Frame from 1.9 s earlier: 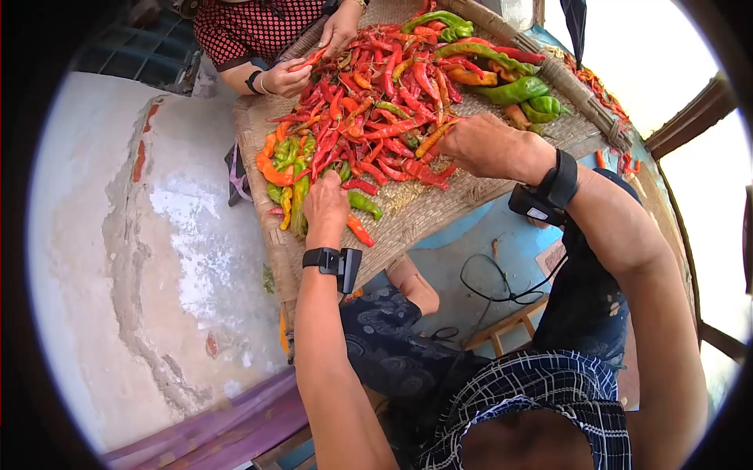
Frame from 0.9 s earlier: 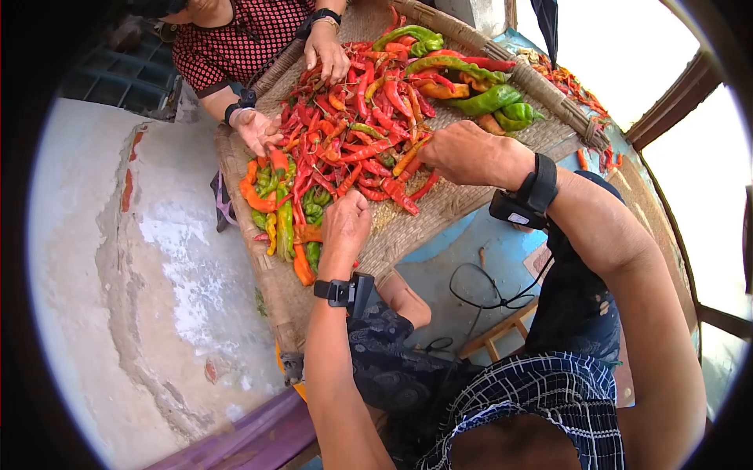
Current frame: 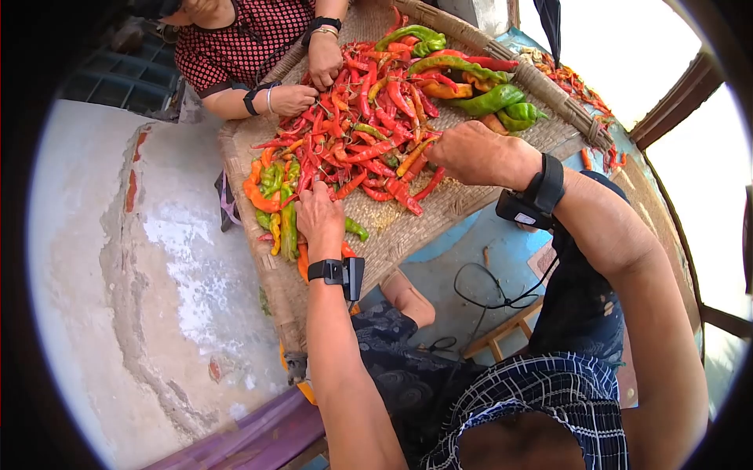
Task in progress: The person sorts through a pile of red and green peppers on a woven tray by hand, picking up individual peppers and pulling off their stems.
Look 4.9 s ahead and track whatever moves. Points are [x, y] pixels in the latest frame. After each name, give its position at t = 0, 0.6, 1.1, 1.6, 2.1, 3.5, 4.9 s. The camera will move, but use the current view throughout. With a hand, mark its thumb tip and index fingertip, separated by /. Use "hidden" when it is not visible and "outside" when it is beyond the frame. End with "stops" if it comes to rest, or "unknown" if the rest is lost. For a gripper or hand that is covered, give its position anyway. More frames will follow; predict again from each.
plump orange-red pepper with green stem: hidden [309, 129] [326, 118] [347, 116] stops
left hand: [334, 204]/[318, 192] [329, 133]/[306, 111] [316, 115]/[297, 97] [367, 186]/[355, 170] [365, 169]/[364, 170] [325, 186]/[302, 164] [327, 174]/[322, 162]
right hand: [452, 169]/[450, 159] [445, 172]/[446, 165] [448, 168]/[450, 165] [435, 171]/[434, 168] [428, 166]/[435, 159] [432, 168]/[435, 168] [446, 166]/[447, 167]

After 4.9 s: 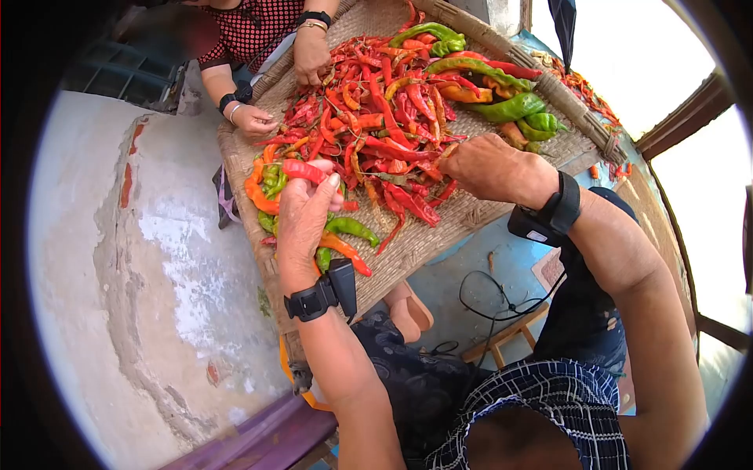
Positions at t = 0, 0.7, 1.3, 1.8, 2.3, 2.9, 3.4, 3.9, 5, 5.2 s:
thick red pepper: [305, 172] [308, 137] hidden hidden hidden hidden hidden hidden hidden hidden
left hand: [341, 178]/[334, 164] [334, 157]/[331, 153] [370, 187]/[360, 184] [299, 137]/[274, 129] [344, 146]/[326, 136] [338, 185]/[332, 180] [357, 190]/[347, 173] [315, 137]/[292, 126] [369, 171]/[357, 151] [351, 191]/[338, 175]
right hand: [465, 174]/[466, 175] [460, 175]/[462, 173] [464, 175]/[465, 174] [465, 175]/[465, 174] [464, 175]/[465, 174] [463, 178]/[463, 179] [460, 180]/[460, 179] [454, 186]/[461, 186] [449, 188]/[442, 183] [450, 175]/[454, 170]

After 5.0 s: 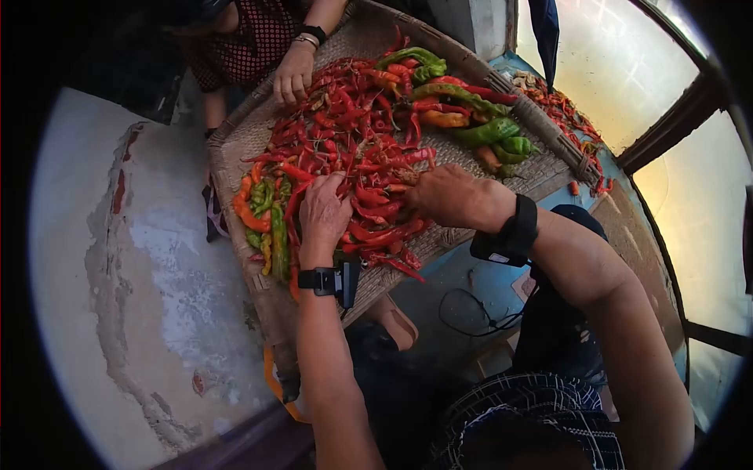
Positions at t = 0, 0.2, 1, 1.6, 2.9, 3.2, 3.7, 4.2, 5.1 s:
left hand: [350, 192]/[340, 173] [333, 211]/[322, 196] [342, 209]/[333, 190] [330, 202]/[320, 188] [353, 224]/[341, 197] [330, 208]/[319, 194] [325, 202]/[315, 188] [334, 207]/[324, 189] [340, 217]/[332, 193]
right hand: [425, 209]/[419, 205] [426, 198]/[430, 193] [383, 188]/[376, 176] [403, 166]/[394, 154] [366, 137]/[350, 92] [389, 192]/[380, 176] [408, 199]/[399, 187] [405, 180]/[400, 177] [376, 170]/[376, 158]

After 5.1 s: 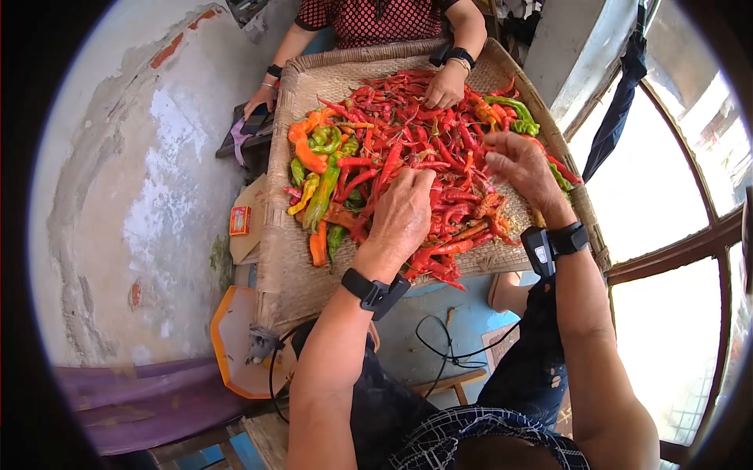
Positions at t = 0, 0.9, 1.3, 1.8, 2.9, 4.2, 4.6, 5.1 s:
left hand: [422, 198]/[428, 173] [426, 208]/[432, 191] [426, 211]/[432, 194] [427, 209]/[430, 197] [426, 210]/[428, 203] [434, 211]/[437, 198] [471, 197]/[465, 188] [466, 190]/[465, 185]
right hand: [477, 178]/[474, 169] [527, 196]/[519, 187] [489, 205]/[481, 194] [522, 194]/[529, 192] [491, 190]/[487, 174] [497, 189]/[495, 179] [474, 204]/[472, 189] [490, 199]/[488, 192]

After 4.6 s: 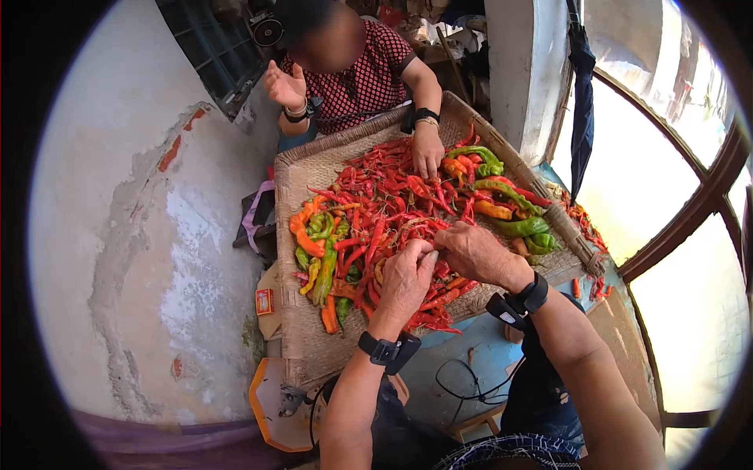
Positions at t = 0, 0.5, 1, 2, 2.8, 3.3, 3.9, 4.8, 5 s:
short red pepper: hidden hidden hidden hidden hidden hidden hidden [465, 209] [482, 198]
left hand: [437, 255]/[432, 248] [434, 249]/[432, 245] [425, 263]/[424, 251] [418, 267]/[425, 256] [419, 271]/[421, 247] [424, 265]/[422, 251] [416, 261]/[415, 257] stops
right hand: [447, 258]/[442, 246] [461, 249]/[458, 243] [463, 241]/[461, 234] [469, 224]/[459, 212] [447, 237]/[446, 232] [428, 265]/[417, 240] [460, 233]/[454, 220] [459, 220]/[456, 210] [477, 202]/[477, 198]

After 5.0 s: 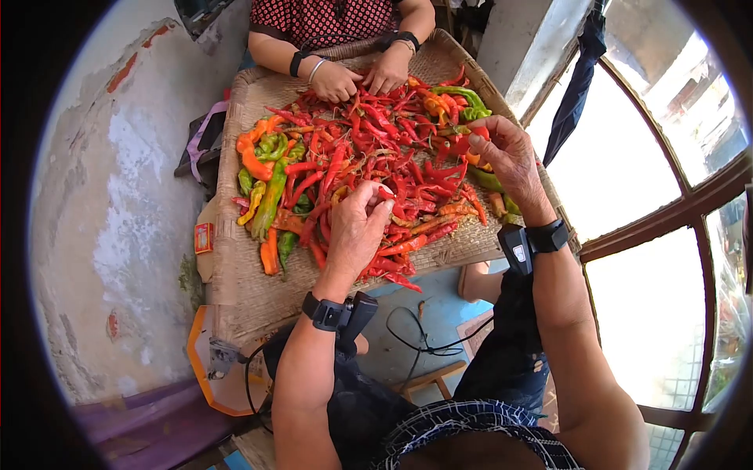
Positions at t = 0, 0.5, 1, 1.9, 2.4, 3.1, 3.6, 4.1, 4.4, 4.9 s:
long glossy red pepper: [386, 195] [388, 195] [385, 197] [388, 197] [390, 196] [391, 197] [382, 190] [368, 185] [365, 184] [346, 173]
curved orange-red pepper: hidden hidden hidden hidden hidden [441, 199] [434, 111] hidden hidden hidden
left hand: [389, 202]/[386, 197] [394, 202]/[390, 201] [383, 194]/[376, 198] [387, 197]/[382, 203] [390, 198]/[376, 206] [391, 197]/[378, 207] [382, 186]/[379, 195] [362, 177]/[362, 185] [360, 175]/[359, 184] [348, 175]/[343, 173]
right hand: [471, 138]/[471, 134] [447, 124]/[453, 99] [453, 159]/[445, 149] [431, 186]/[425, 178] [474, 193]/[481, 191] [446, 210]/[443, 202] [448, 133]/[450, 115] [392, 281]/[365, 260] [399, 256]/[386, 247] [448, 168]/[448, 167]

